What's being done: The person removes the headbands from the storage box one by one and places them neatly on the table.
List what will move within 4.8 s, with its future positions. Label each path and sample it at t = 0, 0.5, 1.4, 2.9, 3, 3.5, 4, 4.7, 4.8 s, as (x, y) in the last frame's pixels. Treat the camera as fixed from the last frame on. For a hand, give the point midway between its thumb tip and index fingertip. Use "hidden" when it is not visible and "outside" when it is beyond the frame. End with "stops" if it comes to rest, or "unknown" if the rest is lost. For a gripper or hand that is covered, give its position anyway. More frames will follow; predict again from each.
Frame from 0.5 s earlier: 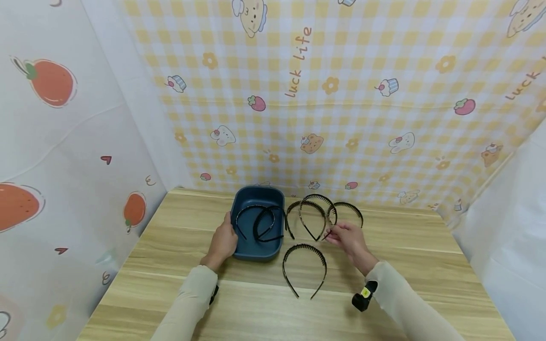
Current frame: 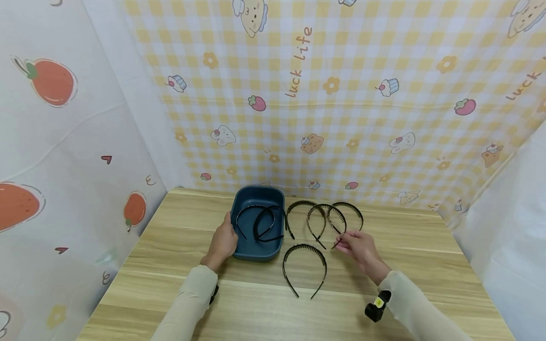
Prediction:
black toothed headband: (327, 224) (336, 239) (351, 265) stops
right hand: (339, 237) (349, 252) (364, 282) (366, 254) (359, 244) (318, 219) (287, 206) (275, 208) (275, 210)

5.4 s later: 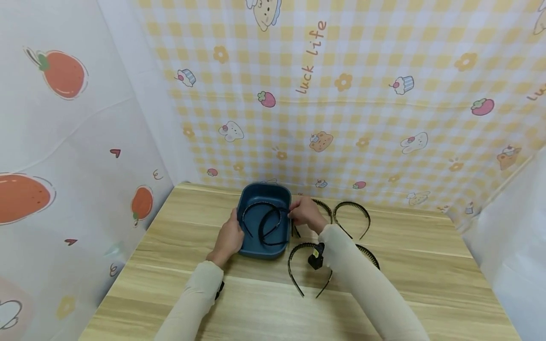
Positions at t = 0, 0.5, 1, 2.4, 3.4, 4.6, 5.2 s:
thick black toothed headband: (274, 226) (270, 224) (287, 214) (339, 210) (368, 214) (391, 222) (391, 223)
right hand: (286, 214) (288, 216) (304, 210) (355, 211) (384, 220) (410, 230) (410, 232)

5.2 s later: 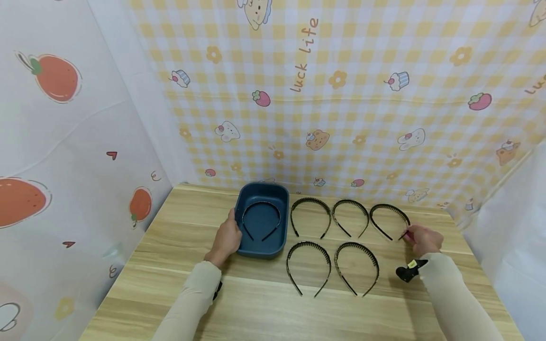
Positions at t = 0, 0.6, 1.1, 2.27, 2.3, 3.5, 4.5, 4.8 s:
right hand: (409, 230) (412, 230) (411, 227) (318, 212) (315, 212) (274, 208) (269, 205) (269, 205)

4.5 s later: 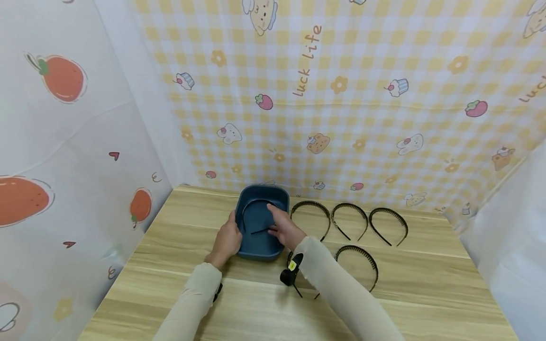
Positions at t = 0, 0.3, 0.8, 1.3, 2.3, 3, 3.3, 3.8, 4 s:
thin black headband: (260, 216) (260, 213) (259, 209) (261, 211) (265, 220) (276, 217) (290, 215) (306, 219) (312, 221)
right hand: (269, 207) (269, 207) (268, 210) (268, 211) (276, 213) (294, 214) (309, 213) (324, 217) (330, 219)

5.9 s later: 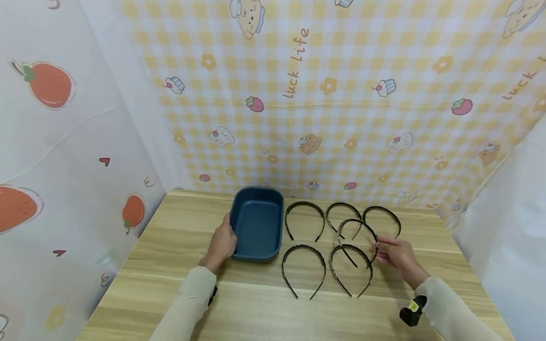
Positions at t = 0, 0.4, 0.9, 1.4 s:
thin black headband: (357, 242) (373, 248) (387, 258) (396, 266)
right hand: (375, 244) (389, 251) (404, 261) (414, 267)

